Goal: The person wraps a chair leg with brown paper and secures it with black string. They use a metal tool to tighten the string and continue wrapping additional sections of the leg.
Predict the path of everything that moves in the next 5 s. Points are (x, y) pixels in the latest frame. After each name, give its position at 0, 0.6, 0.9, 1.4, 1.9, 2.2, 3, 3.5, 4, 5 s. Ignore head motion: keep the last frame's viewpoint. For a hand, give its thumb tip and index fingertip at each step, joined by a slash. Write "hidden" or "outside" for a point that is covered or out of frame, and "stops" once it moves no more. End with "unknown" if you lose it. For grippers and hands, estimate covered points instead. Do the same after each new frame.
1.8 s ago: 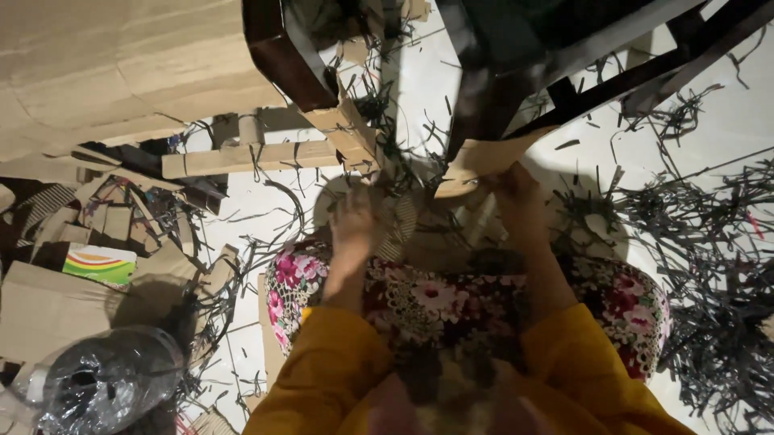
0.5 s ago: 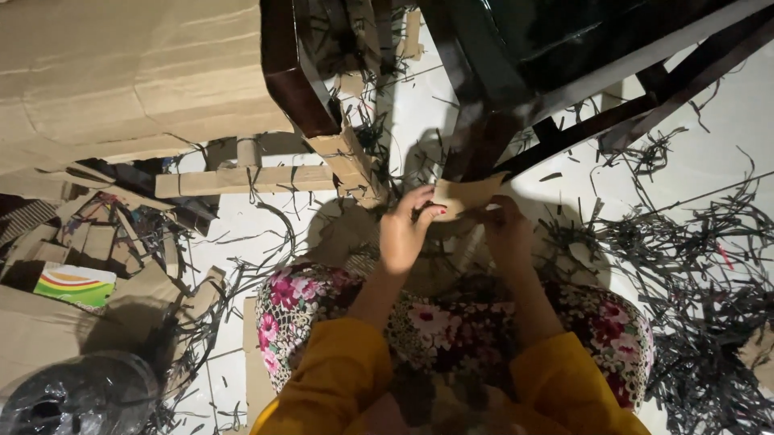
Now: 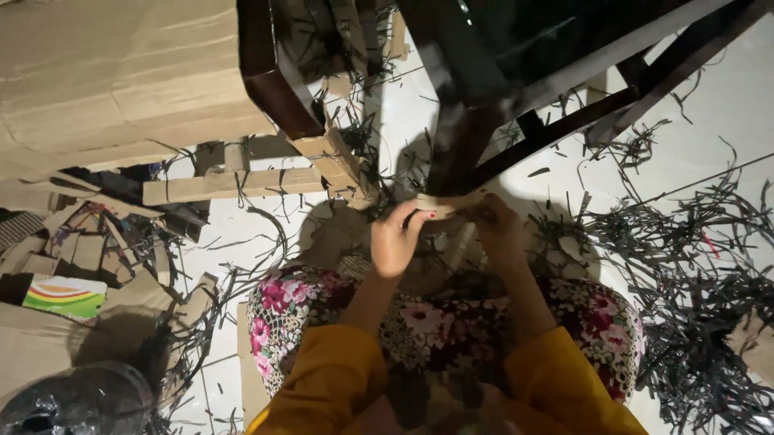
brown cardboard strip: (452, 203) (555, 144) (545, 134) (562, 135) (513, 198) (516, 220) (509, 216) stops
black string: hidden hidden hidden hidden hidden hidden (471, 209) (465, 226) (457, 221) (456, 225)
left hand: (430, 216)/(421, 204) (523, 222)/(540, 206) (552, 180)/(528, 132) (498, 155)/(496, 159) (483, 213)/(475, 190) (481, 232)/(484, 201) (470, 218)/(485, 234) (468, 231)/(472, 248) (445, 219)/(445, 246) (461, 233)/(470, 239)
right hand: (481, 208)/(482, 212) (573, 165)/(567, 167) (564, 156)/(557, 160) (564, 132)/(563, 135) (543, 196)/(543, 177) (544, 224)/(543, 206) (474, 187)/(499, 159) (464, 213)/(472, 194) (463, 219)/(470, 193) (444, 206)/(460, 202)

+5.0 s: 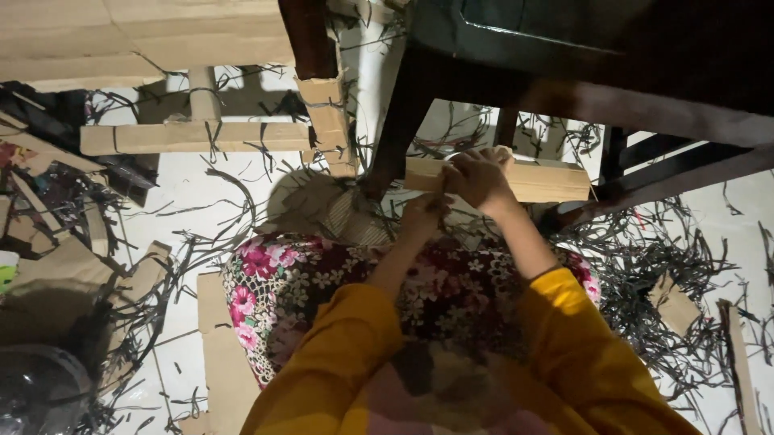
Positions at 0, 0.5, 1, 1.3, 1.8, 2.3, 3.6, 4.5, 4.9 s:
black string: (443, 188) (443, 196) (414, 195) (422, 190) (428, 176) stops
left hand: (444, 198)/(451, 205) (427, 210)/(434, 222) (401, 212)/(402, 209) (413, 208)/(418, 205) (429, 187)/(434, 179) (423, 186)/(422, 176) (420, 192)/(407, 179) (419, 187)/(425, 170) (418, 187)/(421, 175)
right hand: (438, 166)/(448, 165) (448, 184)/(443, 178) (423, 172)/(421, 165) (438, 172)/(431, 174) (439, 181)/(428, 185) (433, 175)/(427, 175) (431, 165)/(430, 166) (427, 165)/(429, 173) (429, 171)/(433, 179)

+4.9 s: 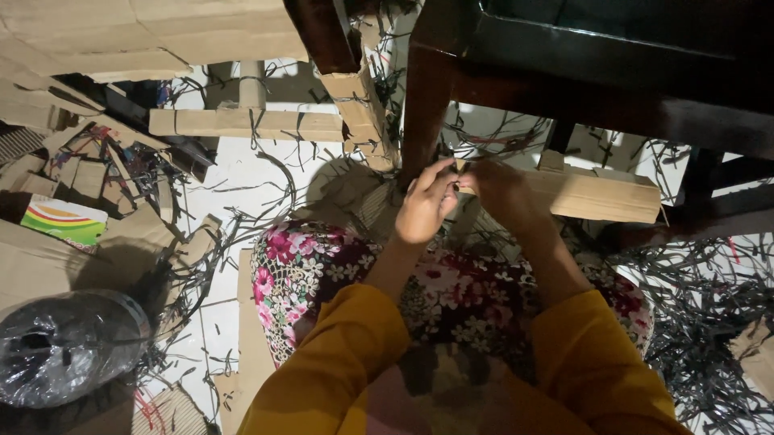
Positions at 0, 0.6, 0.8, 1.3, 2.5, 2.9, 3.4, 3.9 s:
left hand: (452, 189)/(455, 176) (461, 193)/(457, 190) (457, 194)/(454, 187) (445, 192)/(449, 196) (467, 174)/(459, 181) (454, 167)/(454, 160) (451, 176)/(451, 160) (450, 183)/(454, 179)
right hand: (463, 174)/(468, 182) (460, 180)/(457, 181) (458, 186)/(461, 183) (463, 160)/(470, 161) (470, 165)/(472, 170) (458, 173)/(459, 173) (463, 178)/(458, 179) (460, 181)/(465, 179)

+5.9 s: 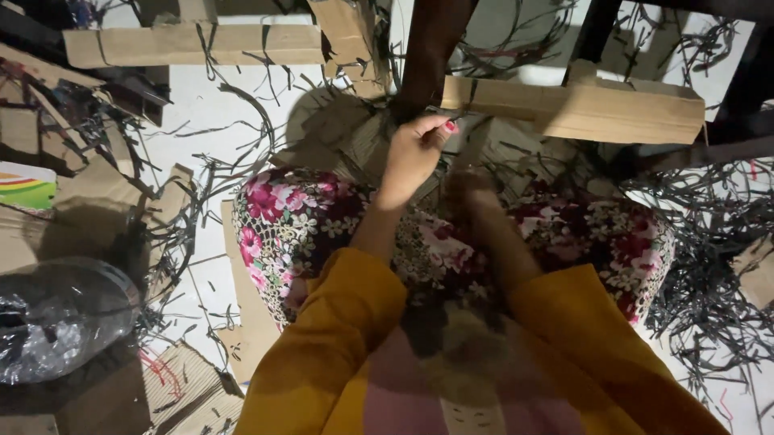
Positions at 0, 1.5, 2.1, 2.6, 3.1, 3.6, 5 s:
metal scissors: hidden (577, 204) (514, 164) (534, 183) hidden hidden hidden
left hand: (453, 125)/(455, 123) (436, 145)/(453, 143) (451, 141)/(453, 158) (438, 190)/(430, 202) (453, 238)/(446, 241) (458, 234)/(450, 229) (454, 128)/(461, 124)
right hand: (449, 206)/(462, 191) (572, 215)/(574, 187) (548, 187)/(537, 178) (522, 195)/(531, 181) (467, 170)/(461, 157) (418, 164)/(411, 159) (557, 141)/(559, 134)

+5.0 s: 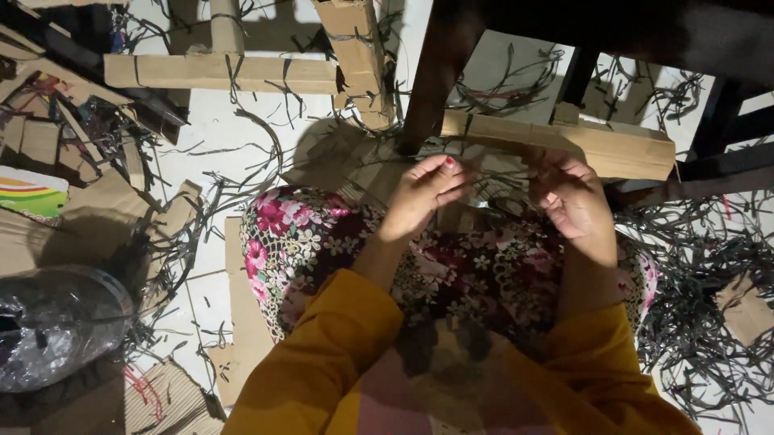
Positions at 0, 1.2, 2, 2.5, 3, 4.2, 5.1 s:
black string: (496, 176) (501, 204) (588, 171) (589, 164) (582, 185) (576, 188) (579, 201)
left hand: (451, 159)/(457, 156) (520, 228)/(511, 238) (464, 248)/(458, 261) (499, 239)/(500, 232) (517, 221)/(495, 212) (561, 202)/(560, 198) (565, 237)/(566, 235)
right hand: (544, 175)/(546, 169) (513, 187)/(500, 196) (638, 139)/(634, 153) (614, 117)/(626, 116) (585, 154)/(596, 142) (585, 141)/(596, 119) (609, 178)/(598, 175)

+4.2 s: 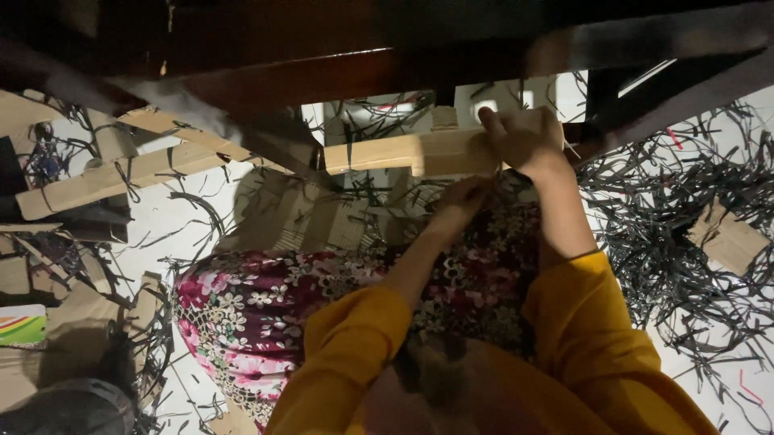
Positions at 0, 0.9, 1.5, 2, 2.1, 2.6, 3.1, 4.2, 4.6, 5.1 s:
black string: (499, 172) (487, 191) (496, 176) (507, 167) (513, 162) (512, 159) (512, 164) (491, 163) stops
left hand: (493, 188)/(495, 182) (480, 234)/(485, 229) (520, 254)/(528, 254) (515, 181)/(510, 177) (512, 169)/(506, 169) (510, 166)/(511, 170) (507, 183)/(513, 188) (490, 196)/(480, 139) (477, 216)/(464, 143) (476, 213)/(467, 149)
right hand: (485, 127)/(492, 100) (511, 160)/(500, 159) (508, 203)/(503, 189) (539, 195)/(537, 186) (557, 187)/(559, 181) (525, 225)/(531, 234) (548, 63)/(548, 80) (500, 185)/(490, 182) (500, 192)/(489, 190) (502, 194)/(489, 195)

